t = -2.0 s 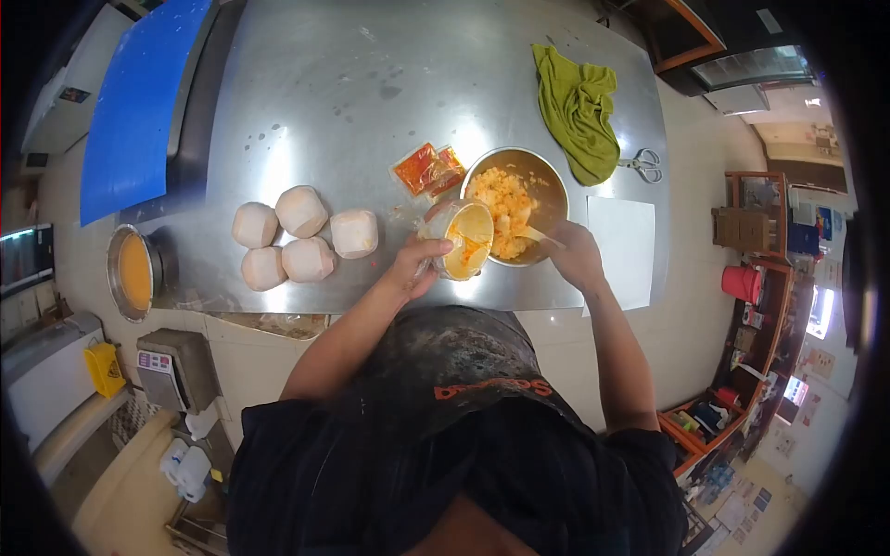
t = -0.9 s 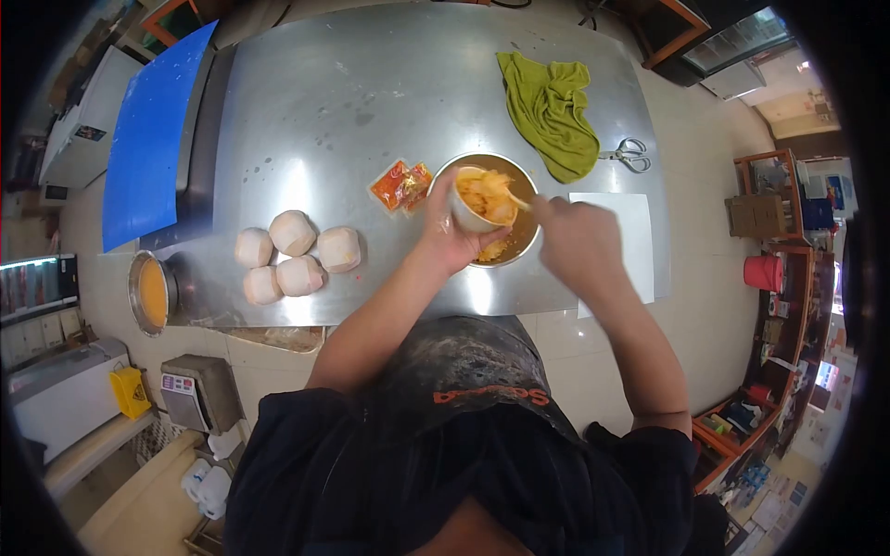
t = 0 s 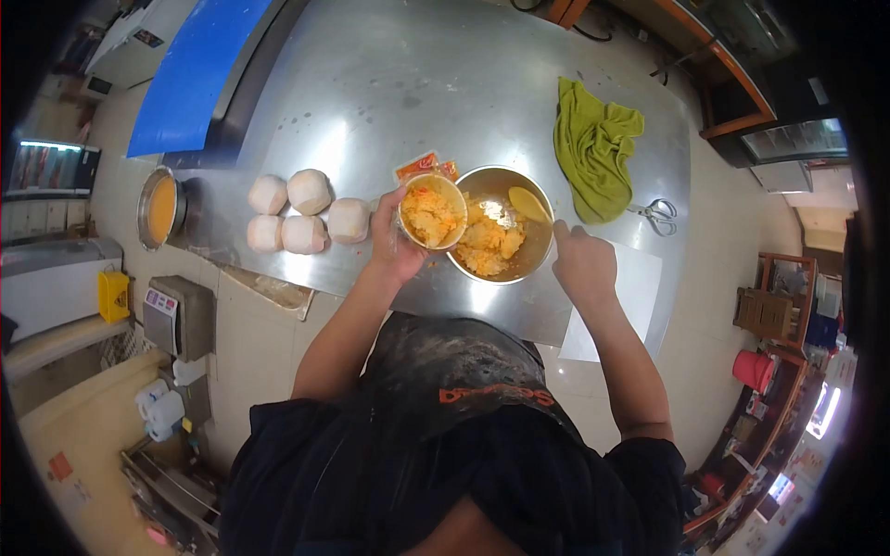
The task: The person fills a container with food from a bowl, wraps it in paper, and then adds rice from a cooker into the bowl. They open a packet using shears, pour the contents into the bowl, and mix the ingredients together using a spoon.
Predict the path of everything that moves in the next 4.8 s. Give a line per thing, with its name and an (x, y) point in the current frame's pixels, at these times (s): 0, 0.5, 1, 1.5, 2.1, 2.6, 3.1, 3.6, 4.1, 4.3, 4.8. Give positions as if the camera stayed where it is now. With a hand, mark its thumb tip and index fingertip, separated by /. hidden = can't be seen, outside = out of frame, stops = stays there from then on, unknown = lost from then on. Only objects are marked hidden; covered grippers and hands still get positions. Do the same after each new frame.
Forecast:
small round food cup: (431, 213) (425, 222) (458, 204) (514, 232) (508, 247) (496, 218) (500, 220) (493, 217) (476, 220) (486, 225) (474, 223)
cream plastic rice spoon: (534, 210) (504, 244) (562, 242) (514, 240) (511, 247) (531, 214) (516, 228) (504, 228) (494, 226) (493, 232) (497, 235)
molded orange rice portion: (431, 214) (423, 224) (457, 204) (513, 227) (503, 243) (487, 210) (490, 214) (488, 212) (472, 216) (487, 223) (476, 223)
left hand: (396, 190)/(434, 185) (382, 209)/(420, 191) (420, 176)/(451, 167) (490, 203)/(515, 205) (475, 218)/(509, 208) (458, 185)/(499, 177) (465, 183)/(501, 179) (464, 186)/(487, 179) (437, 193)/(468, 173) (458, 193)/(491, 183) (443, 196)/(478, 184)
right hand: (563, 250)/(563, 232) (526, 259)/(532, 254) (595, 267)/(599, 267) (535, 314)/(541, 306) (557, 304)/(570, 307) (593, 272)/(601, 277) (580, 276)/(585, 274) (554, 292)/(567, 292) (537, 296)/(543, 300) (521, 302)/(530, 305) (511, 300)/(515, 304)

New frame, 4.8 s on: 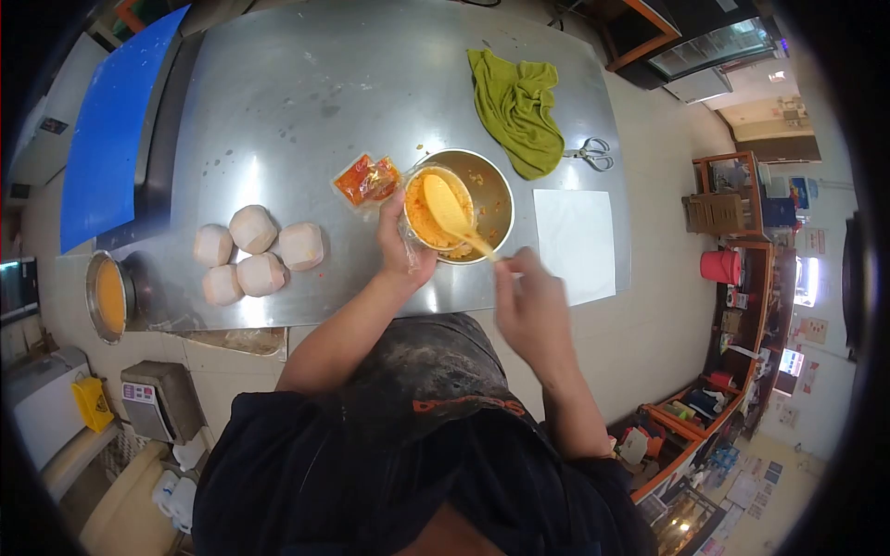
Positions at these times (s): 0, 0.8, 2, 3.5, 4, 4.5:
small round food cup: (437, 208) (507, 302) (478, 254) (447, 194) stops
cream plastic rice spoon: (455, 215) (480, 210) stops
molded orange rice portion: (435, 208) (513, 302) (595, 253) stops
left hand: (399, 190)/(428, 170) (486, 305)/(534, 274) (512, 276)/(492, 239) (560, 277)/(558, 274) (564, 257)/(558, 246) (598, 294)/(604, 280)
right hand: (497, 270)/(501, 273) (612, 268)/(613, 254) (618, 298)/(616, 290) (628, 275)/(627, 272) (617, 237)/(619, 230) (610, 237)/(614, 234)

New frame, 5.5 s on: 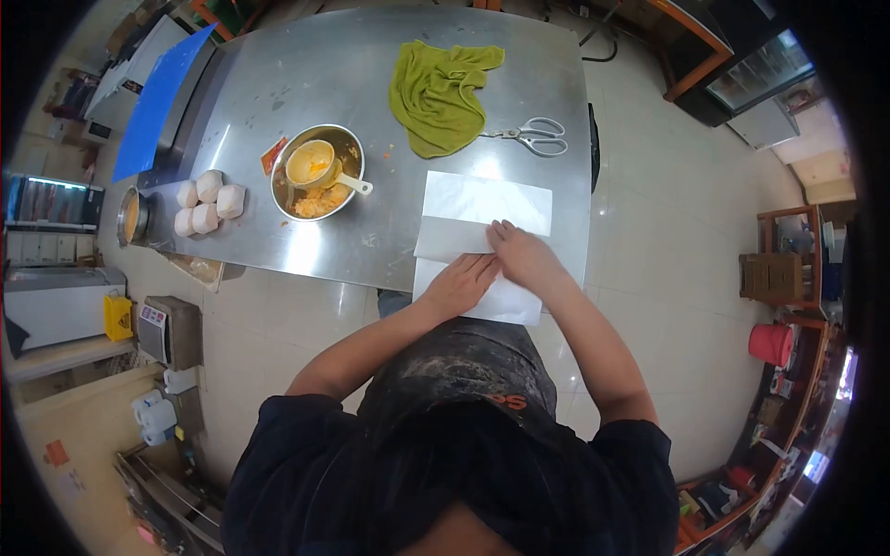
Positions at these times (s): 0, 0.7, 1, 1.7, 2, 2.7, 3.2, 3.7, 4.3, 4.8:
small round food cup: (311, 164) (311, 164) (311, 164) (311, 164) (311, 164) (311, 164) (311, 164) (311, 164) (323, 124) (413, 145)
white wrapping paper sheet: (481, 239) (485, 253) (489, 254) (493, 248) (492, 252) (501, 259) (247, 252) (217, 168) (226, 167) (226, 167)
left hand: (489, 280)/(496, 263) (466, 273)/(462, 249) (457, 261)/(466, 252) (469, 250)/(465, 242) (470, 270)/(473, 258) (493, 254)/(497, 244) (221, 273)/(237, 232) (213, 171)/(215, 148) (215, 156)/(215, 143) (250, 172)/(257, 168)
right hand: (503, 257)/(493, 230) (515, 287)/(517, 258) (525, 280)/(517, 259) (519, 257)/(523, 250) (510, 281)/(515, 256) (473, 283)/(508, 233) (249, 273)/(230, 204) (287, 200)/(296, 155) (299, 145)/(330, 94) (385, 155)/(436, 120)

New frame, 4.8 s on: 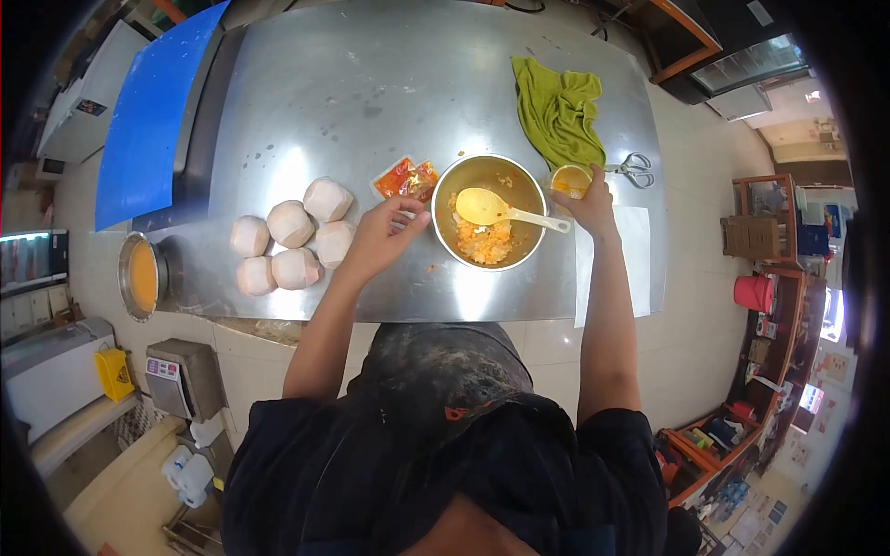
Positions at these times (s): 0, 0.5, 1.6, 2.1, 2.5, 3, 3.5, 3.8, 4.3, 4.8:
steel mixing bowl: (488, 211) (491, 210) (577, 512) (588, 541) (588, 546) stops
left hand: (427, 218)/(419, 208) (442, 172)/(441, 178) (593, 508)/(591, 505) (602, 536)/(601, 536) (600, 539)/(599, 539) stops
right hand: (553, 196)/(593, 164) (572, 227)/(557, 243) (582, 538)/(577, 533) outside outside outside outside outside outside outside

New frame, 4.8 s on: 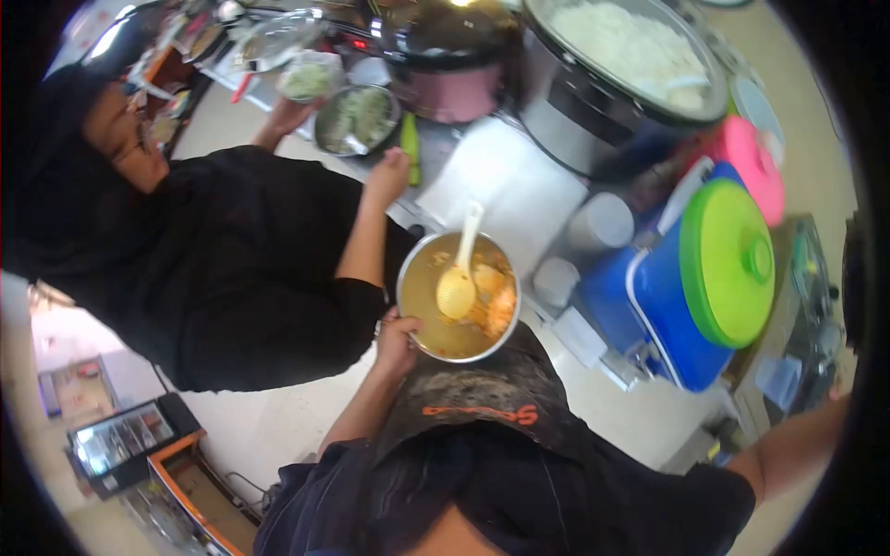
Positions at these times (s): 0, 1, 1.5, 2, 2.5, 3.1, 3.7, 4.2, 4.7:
small white bowl: (370, 72) (370, 72) (370, 72) (370, 72) (370, 72) (370, 72) (370, 72) (325, 35) outside
left hand: (419, 323)/(420, 305) (430, 321)/(432, 298) (431, 327)/(430, 313) (429, 332)/(426, 317) (433, 322)/(430, 308) (435, 330)/(434, 309) (432, 338)/(427, 319) (419, 339)/(414, 323) (421, 333)/(421, 315)

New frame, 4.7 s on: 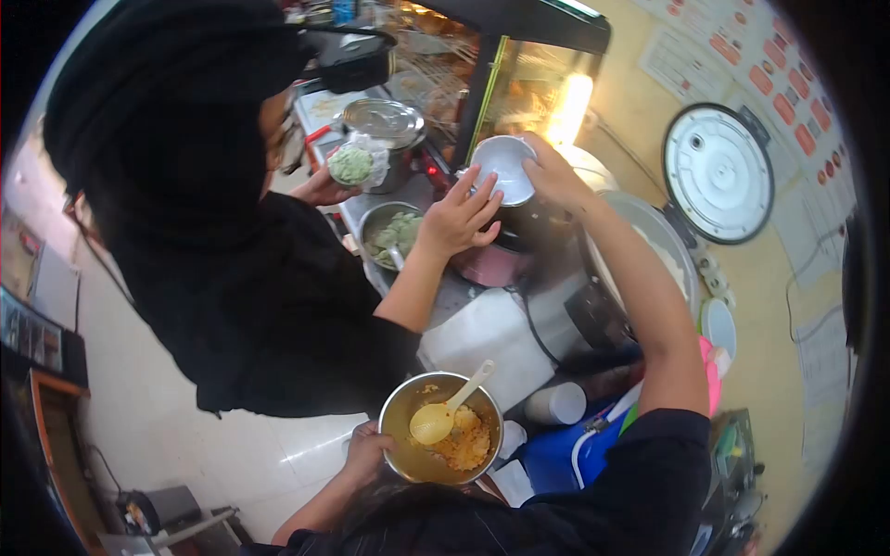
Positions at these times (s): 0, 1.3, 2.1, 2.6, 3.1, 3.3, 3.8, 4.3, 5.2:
steel mixing bowl: (439, 428) (507, 405) (521, 385) (559, 342) (573, 346) (561, 350) (529, 361) (531, 360) (531, 368)
small white bowl: (503, 170) hidden (628, 305) (685, 252) (603, 307) (665, 233) (594, 254) (583, 290) hidden
left hand: (394, 445)/(399, 431) (461, 419)/(469, 400) (474, 411)/(479, 389) (506, 367)/(506, 346) (526, 364)/(525, 342) (512, 375)/(511, 350) (486, 392)/(484, 366) (487, 388)/(488, 363) (491, 390)/(492, 363)
right hand: (525, 157)/(512, 138) (633, 246)/(643, 259) (639, 286)/(631, 285) (710, 224)/(684, 226) (626, 337)/(643, 282) (677, 241)/(687, 215) (606, 237)/(611, 240) (589, 274)/(585, 275) (600, 281)/(610, 281)

